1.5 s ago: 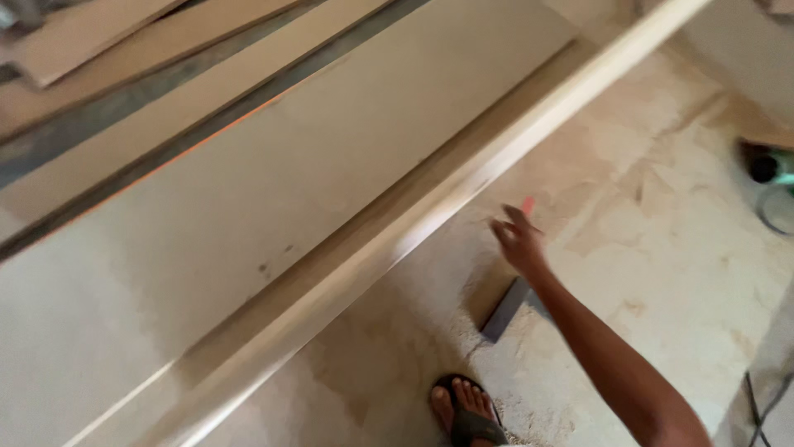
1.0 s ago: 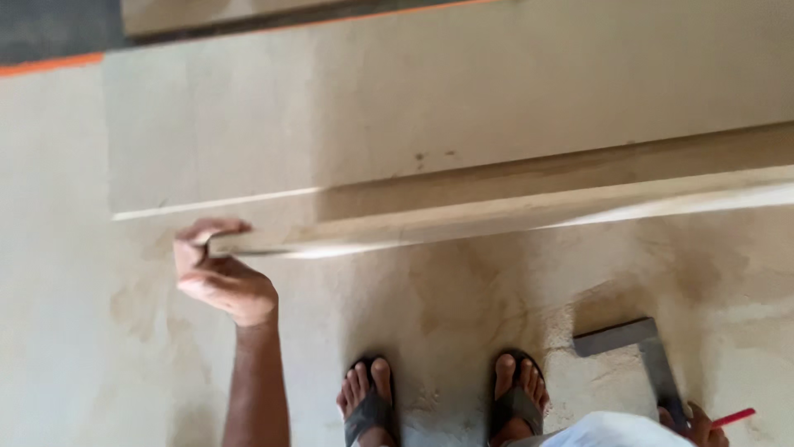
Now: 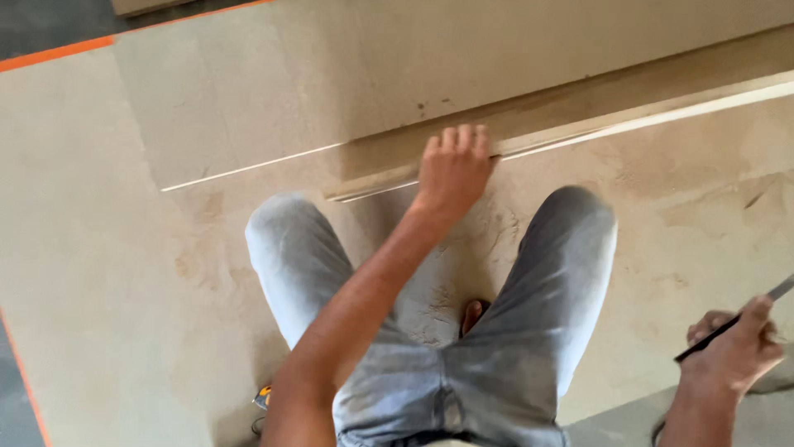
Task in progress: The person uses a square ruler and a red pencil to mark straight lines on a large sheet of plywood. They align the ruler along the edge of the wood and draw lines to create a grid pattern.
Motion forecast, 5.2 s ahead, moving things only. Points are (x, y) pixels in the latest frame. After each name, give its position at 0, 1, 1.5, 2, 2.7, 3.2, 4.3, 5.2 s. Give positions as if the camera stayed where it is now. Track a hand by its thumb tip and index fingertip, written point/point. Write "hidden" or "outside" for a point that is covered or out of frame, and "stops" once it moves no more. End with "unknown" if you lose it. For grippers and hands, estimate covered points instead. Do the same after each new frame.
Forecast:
dark metal try square: (738, 320) (454, 180) (413, 201) (411, 202) (405, 203) (407, 203) (404, 213) (400, 213)
red pencil: hidden (482, 256) (446, 277) (483, 237) (493, 196) (506, 206) (450, 224) (444, 230)
long plywood board: (564, 135) (583, 156) stops
left hand: (496, 161)/(479, 129) (346, 175)/(319, 129) (368, 183)/(351, 142) (368, 178)/(351, 141) (360, 177)/(348, 143) (358, 179)/(345, 147) (359, 183)/(344, 154) (357, 187)/(343, 155)
right hand: (760, 304)/(734, 327) (464, 246)/(466, 245) (427, 269)/(429, 276) (485, 229)/(473, 198) (483, 194)/(479, 187) (512, 188)/(484, 169) (433, 208)/(432, 193) (428, 215)/(425, 193)

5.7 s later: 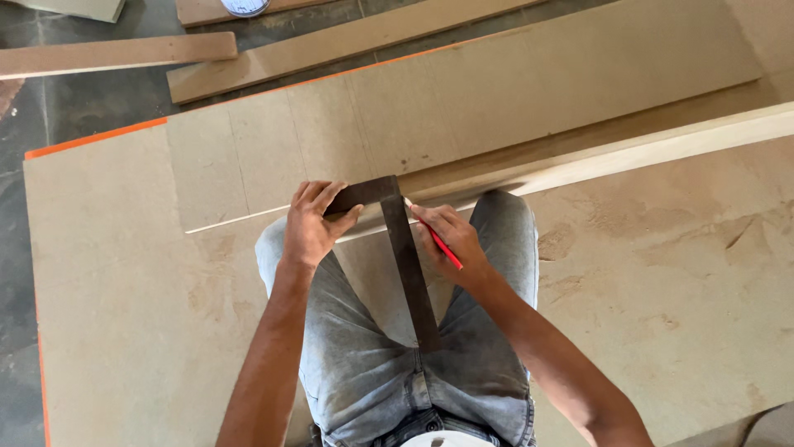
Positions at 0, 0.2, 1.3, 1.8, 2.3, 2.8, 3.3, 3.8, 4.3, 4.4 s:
dark metal try square: (398, 228) (397, 229) (481, 185) (484, 174) (420, 209) (410, 220) stops
red pencil: (435, 236) (432, 233) (503, 269) (510, 255) (457, 266) (450, 278) (456, 238) (451, 229) stops
long plywood board: (564, 164) (564, 164) (571, 156) (556, 159) (510, 164) stops
left hand: (358, 209)/(343, 182) (358, 208)/(343, 183) (413, 204)/(378, 161) (377, 207)/(346, 197) (342, 222)/(302, 169) (374, 210)/(359, 177) (367, 203)/(353, 180) stops
right hand: (421, 224)/(413, 204) (417, 223)/(410, 202) (484, 236)/(466, 252) (487, 223)/(474, 244) (434, 246)/(426, 265) (428, 262)/(421, 279) (445, 228)/(440, 206) (440, 221)/(438, 203) stops

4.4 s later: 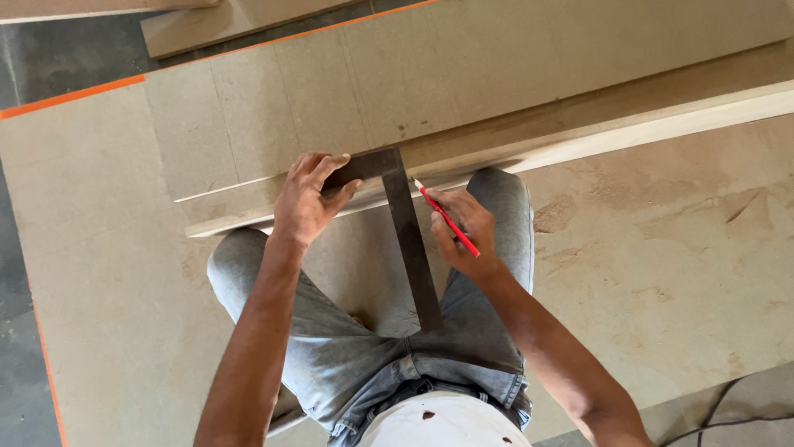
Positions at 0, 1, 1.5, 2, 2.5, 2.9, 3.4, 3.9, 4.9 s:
red pencil: (448, 219) (441, 215) (438, 217) (445, 217) (439, 220) (445, 223) (435, 207) (443, 214) (438, 259)
left hand: (358, 184)/(346, 158) (358, 186)/(346, 160) (358, 186)/(345, 161) (355, 187)/(343, 161) (356, 186)/(343, 162) (354, 189)/(342, 163) (355, 190)/(341, 164) (354, 188)/(342, 162) (330, 159)/(299, 135)
right hand: (437, 212)/(432, 191) (431, 209)/(422, 186) (428, 211)/(419, 188) (434, 213)/(424, 189) (432, 217)/(423, 193) (434, 217)/(423, 202) (427, 203)/(415, 180) (435, 210)/(425, 186) (416, 237)/(410, 255)

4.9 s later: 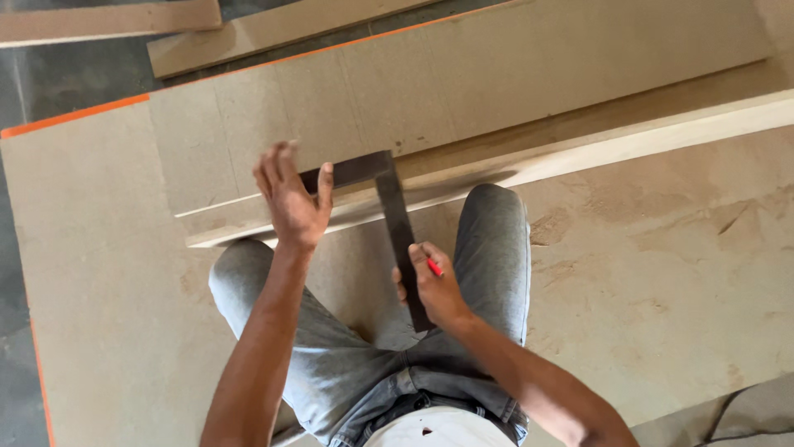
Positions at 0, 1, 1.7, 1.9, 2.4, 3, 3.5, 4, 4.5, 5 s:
dark metal try square: (393, 206) (459, 176) (391, 214) (385, 219) stops
red pencil: (433, 266) (487, 249) (425, 269) (421, 276) (430, 232) (424, 230) (421, 229) (425, 231) (417, 223) (417, 223)
long plywood board: (519, 164) (489, 173) (459, 181) stops
left hand: (328, 169)/(298, 146) (288, 219)/(270, 211) (349, 207)/(331, 155) (349, 204)/(335, 170) (347, 198)/(337, 170) (345, 200)/(335, 172) stops
right hand: (411, 244)/(406, 262) (465, 224)/(460, 241) (403, 253)/(399, 269) (401, 261)/(398, 278) (423, 231)/(420, 207) (419, 229)/(413, 206) (415, 226)/(407, 205) (421, 230)/(413, 211) (410, 222)/(401, 200) (411, 220)/(402, 199)

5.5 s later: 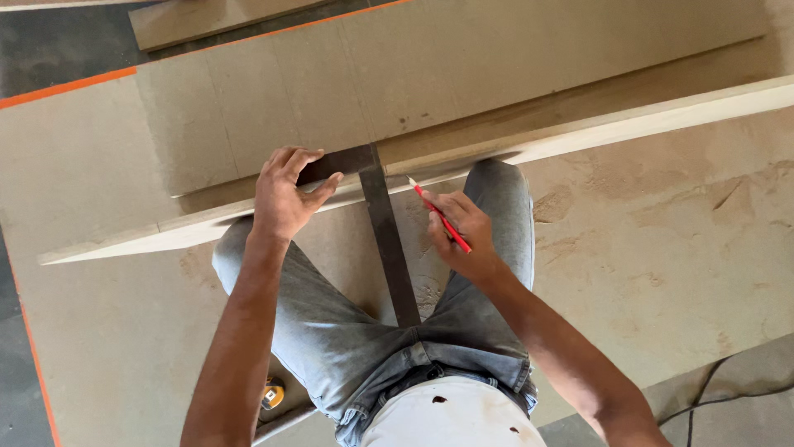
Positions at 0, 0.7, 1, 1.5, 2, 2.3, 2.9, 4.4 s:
dark metal try square: (378, 201) (388, 200) (388, 201) (388, 202) (389, 200) (389, 200) (388, 201) (451, 153)
red pencil: (440, 216) (435, 210) (430, 210) (436, 210) (431, 206) (424, 201) (421, 203) (479, 225)
long plywood board: (459, 159) (459, 159) (459, 159) (459, 159) (459, 159) (459, 159) (459, 159) (410, 170)
left hand: (338, 179)/(320, 156) (347, 180)/(335, 151) (347, 181)/(335, 152) (346, 179)/(333, 150) (346, 180)/(331, 152) (347, 180)/(333, 152) (346, 180)/(331, 151) (294, 199)/(276, 182)
right hand: (434, 212)/(426, 192) (429, 208)/(423, 187) (423, 207)/(416, 185) (430, 210)/(419, 189) (424, 204)/(415, 182) (420, 199)/(410, 177) (414, 202)/(408, 179) (459, 198)/(447, 217)

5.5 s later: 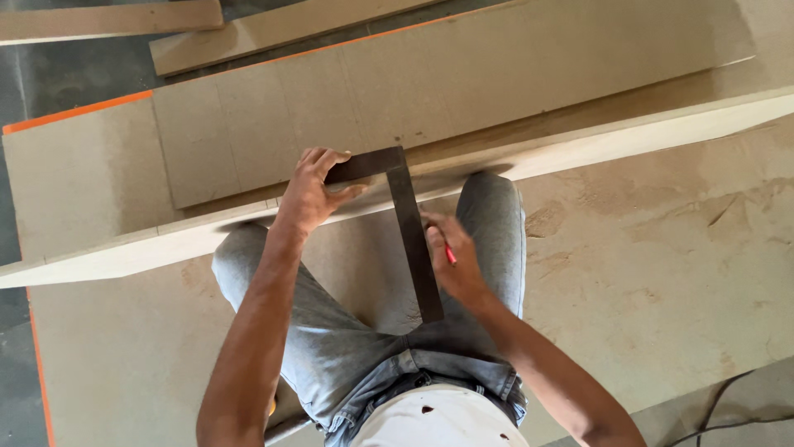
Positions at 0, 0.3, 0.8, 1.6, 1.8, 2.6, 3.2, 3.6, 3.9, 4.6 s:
red pencil: (447, 250) (447, 214) (444, 212) (442, 209) (444, 207) (447, 210) (444, 193) (450, 202) (443, 196) (438, 203)
right hand: (432, 228)/(424, 215) (444, 213)/(439, 190) (437, 209)/(435, 189) (434, 204)/(431, 185) (437, 203)/(433, 184) (440, 205)/(438, 188) (436, 188)/(428, 176) (442, 195)/(433, 181) (433, 190)/(427, 175) (429, 198)/(425, 178)

